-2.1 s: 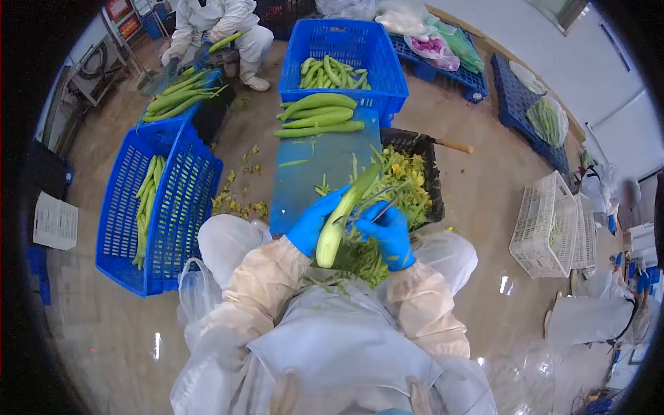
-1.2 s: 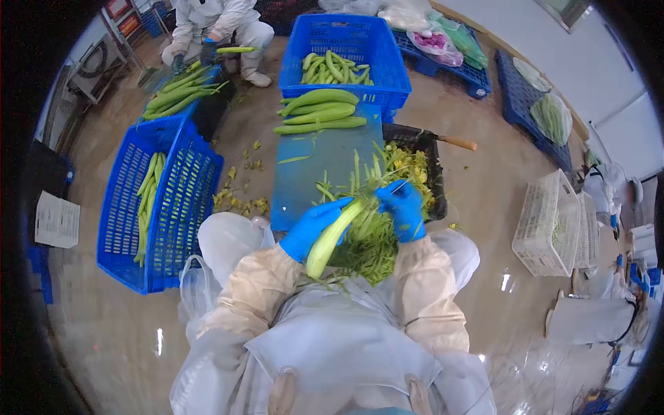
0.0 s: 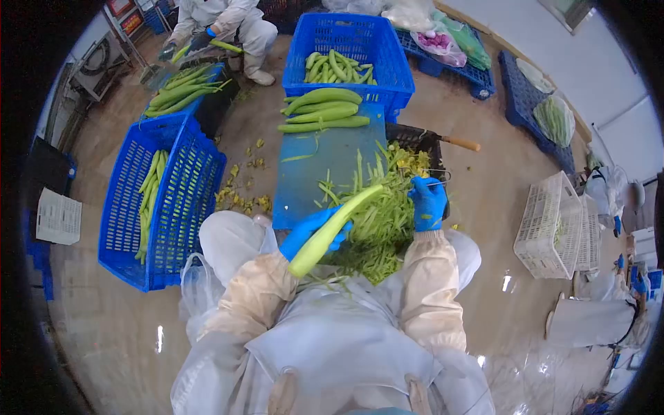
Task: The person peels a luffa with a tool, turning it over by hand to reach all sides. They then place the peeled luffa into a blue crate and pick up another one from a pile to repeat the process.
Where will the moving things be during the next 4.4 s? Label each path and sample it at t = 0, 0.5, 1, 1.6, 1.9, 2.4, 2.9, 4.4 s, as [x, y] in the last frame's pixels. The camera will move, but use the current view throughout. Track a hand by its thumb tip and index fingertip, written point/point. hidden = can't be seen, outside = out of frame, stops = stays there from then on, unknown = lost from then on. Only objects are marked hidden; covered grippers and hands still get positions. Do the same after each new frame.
metal peeler: [427, 174] [430, 178] [430, 177] [408, 188] [391, 196] [395, 192] [420, 181] [402, 182]
pale peeled luffa: [330, 228] [330, 231] [330, 230] [332, 229] [331, 233] [337, 244] [341, 244] [330, 242]
left hand: [332, 212]/[349, 211] [335, 216]/[349, 214] [334, 217]/[349, 213] [338, 215]/[348, 223] [336, 219]/[348, 223] [343, 229]/[355, 218] [345, 248]/[357, 227] [331, 231]/[348, 232]
right hand: [415, 180]/[420, 179] [412, 182]/[418, 181] [417, 181]/[422, 182] [393, 195]/[398, 193] [378, 202]/[383, 200] [383, 204]/[388, 201] [405, 185]/[411, 185] [390, 196]/[395, 192]

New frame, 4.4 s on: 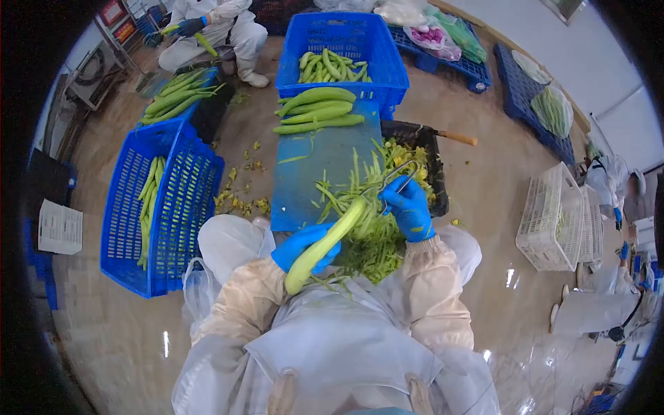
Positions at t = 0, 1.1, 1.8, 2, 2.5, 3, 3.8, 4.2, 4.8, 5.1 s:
metal peeler: [396, 179] [385, 180] [416, 170] [412, 168] [422, 171] [346, 217] [385, 186] [346, 224] [379, 195] [344, 230]
pale peeled luffa: [326, 243] [320, 208] [152, 168] hidden hidden hidden hidden hidden hidden hidden
thick tapered green luffa: [322, 114] [322, 114] [322, 114] [322, 114] [329, 101] [326, 197] [331, 235] [326, 227] [326, 238] [322, 223]
left hand: [326, 232]/[344, 232] [319, 219]/[329, 197] [173, 143]/[167, 143] [278, 116]/[278, 103] [332, 106]/[332, 89] [324, 168]/[342, 175] [331, 205]/[351, 209] [326, 195]/[344, 200] [329, 206]/[345, 210] [320, 197]/[337, 200]
right hand: [385, 194]/[390, 190] [379, 179]/[387, 179] [403, 177]/[408, 178] [400, 174]/[405, 177] [407, 175]/[412, 175] [341, 218]/[347, 211] [371, 191]/[376, 191] [339, 227]/[346, 222] [364, 199]/[370, 197] [341, 228]/[347, 221]

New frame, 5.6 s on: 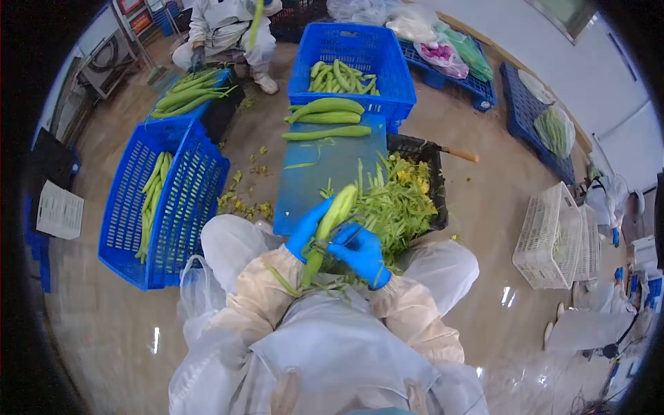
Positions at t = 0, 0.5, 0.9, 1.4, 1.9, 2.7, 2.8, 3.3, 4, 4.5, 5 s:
metal peeler: [339, 242] [346, 241] [394, 204] [346, 238] [360, 231] [389, 203] [404, 193] [388, 203] [389, 200] [373, 213] [359, 223]
thick tapered green luffa: [328, 229] [327, 235] [327, 245] [326, 232] [323, 231] [326, 243] [327, 241] [326, 241] [330, 252] [325, 247] [323, 243]
left hand: [329, 199]/[345, 198] [326, 206]/[345, 209] [334, 216]/[352, 223] [327, 205]/[344, 210] [325, 205]/[343, 211] [330, 213]/[345, 220] [329, 214]/[345, 220] [330, 214]/[342, 218] [338, 224]/[350, 228] [333, 218]/[345, 222] [329, 214]/[340, 217]
right hand: [340, 237]/[347, 233] [337, 245]/[342, 240] [387, 203]/[391, 200] [338, 247]/[343, 244] [352, 230]/[358, 227] [373, 205]/[379, 204] [382, 199]/[387, 199] [379, 203]/[385, 202] [374, 203]/[380, 203] [360, 215]/[366, 212] [348, 226]/[354, 223]

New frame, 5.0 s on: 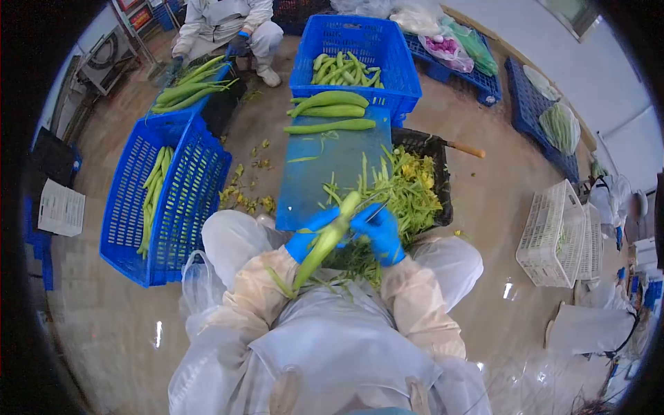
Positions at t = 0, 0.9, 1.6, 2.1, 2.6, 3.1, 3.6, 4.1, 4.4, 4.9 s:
metal peeler: [363, 219] [361, 226] [376, 220] [391, 199] [452, 185] [425, 189] [407, 198] [394, 208] [424, 191] [418, 194]
thick tapered green luffa: [327, 240] [329, 230] [349, 205] [363, 217] [351, 233] [342, 236] [337, 235] [334, 234] [337, 241] [335, 240]
left hand: [333, 210]/[344, 213] [327, 206]/[342, 207] [350, 212]/[352, 184] [360, 233]/[364, 201] [354, 227]/[363, 210] [340, 221]/[357, 218] [337, 216]/[351, 216] [335, 216]/[349, 220] [334, 225]/[351, 230] [340, 230]/[347, 216]
right hand: [352, 222]/[358, 219] [354, 226]/[360, 223] [383, 211]/[384, 211] [397, 189]/[392, 190] [428, 182]/[433, 182] [407, 191]/[411, 192] [391, 201]/[396, 200] [382, 209]/[388, 206] [402, 191]/[408, 190] [397, 198]/[402, 197]

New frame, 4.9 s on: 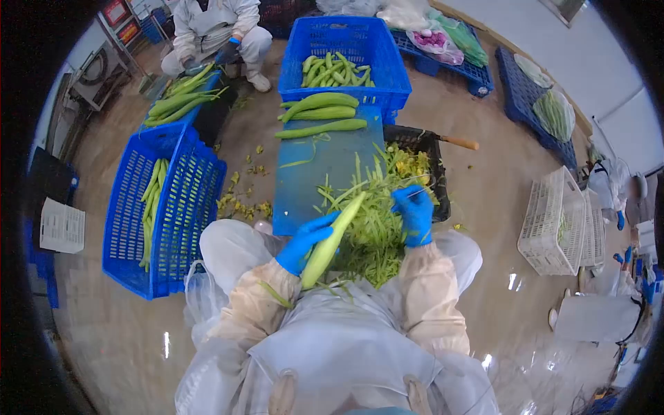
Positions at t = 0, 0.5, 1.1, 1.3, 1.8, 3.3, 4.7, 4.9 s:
metal peeler: [412, 191] [418, 186] [376, 214] [404, 194] [421, 183] [404, 208] [366, 211] [338, 210]
thick tapered green luffa: [330, 243] [328, 243] [325, 241] [326, 245] [330, 250] [175, 178] hidden hidden
left hand: [334, 233]/[341, 218] [330, 223]/[346, 226] [327, 220]/[344, 224] [327, 227]/[342, 232] [335, 237]/[346, 224] [183, 175]/[180, 170] [178, 229]/[177, 227] [141, 268]/[145, 272]
right hand: [391, 197]/[396, 196] [393, 195]/[398, 194] [362, 223]/[367, 219] [386, 198]/[390, 196] [397, 191]/[402, 190] [392, 208]/[397, 208] [358, 205]/[363, 203] [335, 206]/[341, 203]

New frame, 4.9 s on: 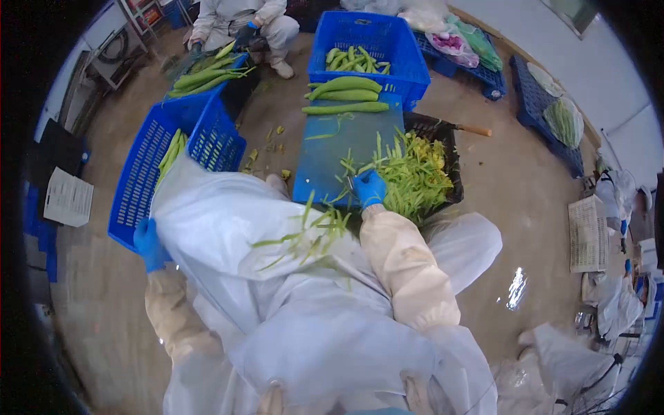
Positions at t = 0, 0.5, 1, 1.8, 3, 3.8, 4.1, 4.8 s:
metal peeler: [358, 182] [430, 192] [441, 169] [448, 162] [426, 153] [434, 149] [431, 153] [371, 177]
long slender green luffa: [347, 108] [347, 108] [347, 108] [350, 106] [355, 192] [346, 188] [351, 198] [346, 192]
left hand: [153, 219]/[157, 224] [166, 219]/[170, 222] [271, 163]/[266, 157] [342, 108]/[343, 102] [352, 174]/[367, 180] [350, 173]/[361, 180] [353, 183]/[367, 186] [351, 173]/[361, 178]
right hand: [356, 177]/[361, 175] [420, 187]/[425, 189] [433, 167]/[437, 167] [444, 160]/[449, 161] [421, 149]/[420, 150] [419, 154]/[422, 155] [422, 152]/[424, 154] [367, 177]/[373, 174]

